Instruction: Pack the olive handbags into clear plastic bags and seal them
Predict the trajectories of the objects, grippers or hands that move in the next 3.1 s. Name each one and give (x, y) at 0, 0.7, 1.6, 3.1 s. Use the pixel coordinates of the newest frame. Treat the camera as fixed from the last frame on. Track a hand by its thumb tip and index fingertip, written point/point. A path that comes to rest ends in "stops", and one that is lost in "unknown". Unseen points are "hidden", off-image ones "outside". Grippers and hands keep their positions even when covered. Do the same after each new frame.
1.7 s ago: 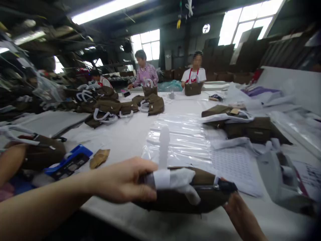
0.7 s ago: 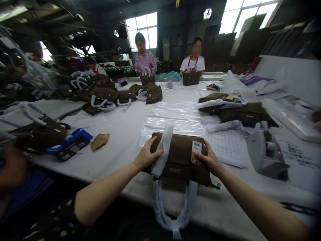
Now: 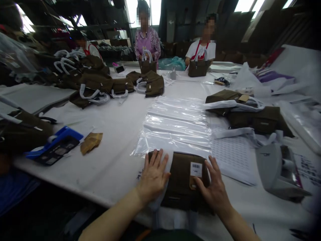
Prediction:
olive handbag with wrapped handles: (180, 181) (176, 174) (178, 177) (173, 169)
left hand: (170, 176)/(170, 158) (174, 168)/(175, 154) (161, 147)/(160, 150) (164, 141)/(163, 135)
right hand: (198, 176)/(205, 160) (191, 172)/(194, 158) (194, 173)/(193, 162) (192, 141)/(190, 144)

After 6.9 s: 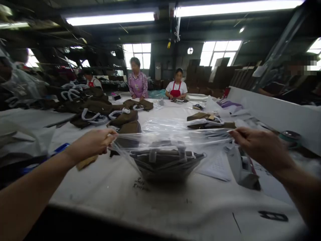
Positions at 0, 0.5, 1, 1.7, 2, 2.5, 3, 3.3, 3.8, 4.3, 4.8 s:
olive handbag with wrapped handles: (167, 165) (165, 168) (165, 168) (165, 146) (162, 163) stops
clear plastic bag: (168, 153) (168, 156) (169, 158) (169, 135) (164, 171) (163, 178) stops
left hand: (118, 139)/(117, 141) (120, 127)/(120, 128) (115, 142)/(122, 129) (132, 112)/(134, 117) (138, 161)/(137, 171) (127, 182)/(139, 181) (206, 158)/(202, 157) (203, 166)/(200, 166) (204, 170)/(202, 168) (208, 166)/(206, 164) (206, 167)/(206, 165)

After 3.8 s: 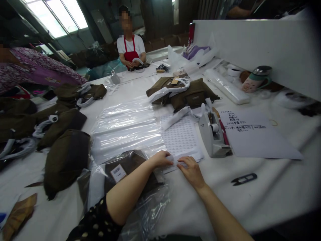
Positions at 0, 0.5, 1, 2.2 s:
olive handbag with wrapped handles: (118, 178) (118, 178) (118, 178) (119, 190)
clear plastic bag: (125, 197) (125, 197) (125, 197) (129, 203)
left hand: (172, 165)/(172, 161) (174, 162)/(174, 156) (172, 165)/(174, 158) (118, 234)/(122, 224)
right hand: (179, 164)/(178, 162) (177, 163)/(174, 162) (177, 167)/(175, 166) (117, 180)/(128, 178)

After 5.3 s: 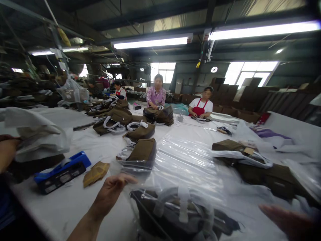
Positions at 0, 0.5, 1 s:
olive handbag with wrapped handles: (183, 218) (189, 178) (185, 209)
clear plastic bag: (183, 204) (197, 171) (185, 233)
left hand: (124, 181)/(131, 183) (136, 131)/(141, 137) outside

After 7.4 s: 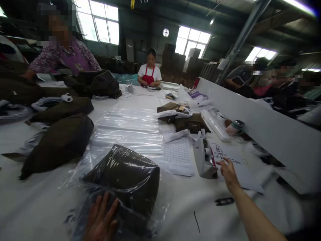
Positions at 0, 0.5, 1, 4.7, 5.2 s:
olive handbag with wrapped handles: (128, 181) (126, 182) (119, 192) hidden hidden
clear plastic bag: (124, 191) (122, 195) (114, 209) hidden hidden
olive handbag with wrapped handles: (59, 143) (59, 143) (59, 143) hidden (90, 184)
left hand: (112, 217)/(116, 201) (114, 217)/(117, 201) (118, 223)/(118, 204) unknown
right hand: (218, 160)/(222, 158) (212, 179)/(219, 185) (96, 214)/(106, 207) unknown

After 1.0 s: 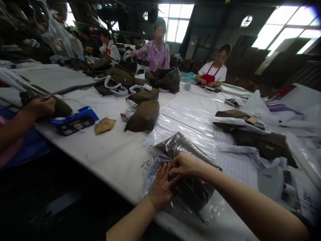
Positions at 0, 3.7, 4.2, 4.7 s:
olive handbag with wrapped handles: (143, 116) hidden (179, 150) (180, 212)

